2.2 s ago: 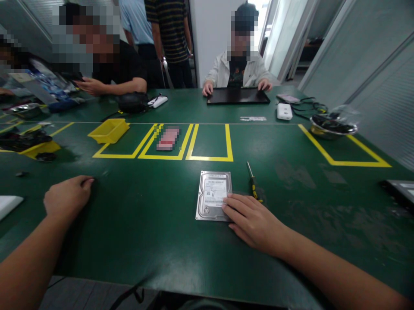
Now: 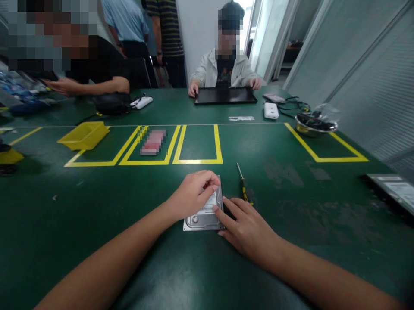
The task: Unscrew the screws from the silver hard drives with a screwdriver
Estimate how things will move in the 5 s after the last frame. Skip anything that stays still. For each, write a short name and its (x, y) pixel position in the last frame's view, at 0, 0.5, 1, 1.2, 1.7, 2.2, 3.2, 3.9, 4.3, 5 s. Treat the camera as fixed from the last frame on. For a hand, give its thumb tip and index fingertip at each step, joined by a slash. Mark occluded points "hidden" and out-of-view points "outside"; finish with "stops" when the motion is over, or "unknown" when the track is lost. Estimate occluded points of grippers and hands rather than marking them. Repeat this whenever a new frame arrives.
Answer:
left hand: (216, 185)/(218, 188) (217, 193)/(222, 195) (221, 193)/(223, 197) (221, 195)/(224, 198) (220, 196)/(223, 200) (217, 197)/(224, 201) (216, 198)/(221, 202) stops

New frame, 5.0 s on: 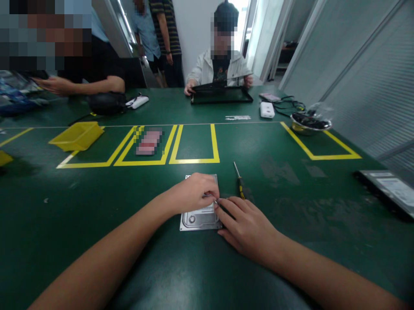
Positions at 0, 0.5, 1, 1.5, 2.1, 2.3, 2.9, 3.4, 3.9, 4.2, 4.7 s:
black and yellow screwdriver: (241, 186) (241, 186) (241, 186) (241, 186) (241, 186) (241, 186) (240, 185) (238, 184) (244, 172) (242, 168) (239, 164)
left hand: (214, 198)/(217, 201) (216, 198)/(219, 201) (215, 198)/(221, 201) (215, 198)/(222, 201) (215, 197)/(221, 201) (214, 197)/(220, 200) (214, 198)/(215, 201) (213, 207)/(213, 207) (209, 207)/(211, 206) stops
right hand: (220, 229)/(214, 208) (220, 229)/(215, 209) (221, 229)/(215, 208) (221, 228)/(215, 208) (220, 230)/(214, 209) (219, 233)/(216, 209) (237, 202)/(238, 189) (238, 195)/(236, 193) (243, 180)/(242, 167) (239, 166)/(241, 151) (243, 146)/(240, 143)

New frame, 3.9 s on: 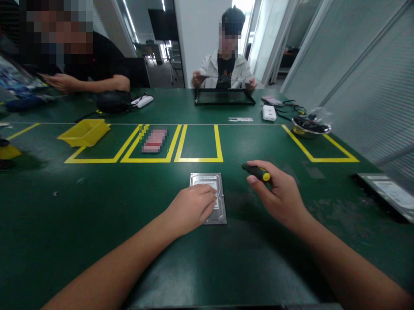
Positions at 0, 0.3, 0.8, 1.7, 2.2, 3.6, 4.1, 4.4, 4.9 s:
black and yellow screwdriver: (251, 170) (251, 164) (249, 161) (234, 172) (232, 175) (233, 174) (232, 178) stops
right hand: (250, 176)/(248, 165) (249, 162)/(250, 149) (254, 144)/(250, 142) (234, 155)/(233, 155) (231, 161)/(230, 160) (237, 164)/(232, 159) (231, 173)/(225, 168) (236, 171)/(227, 162) (234, 171)/(230, 166)

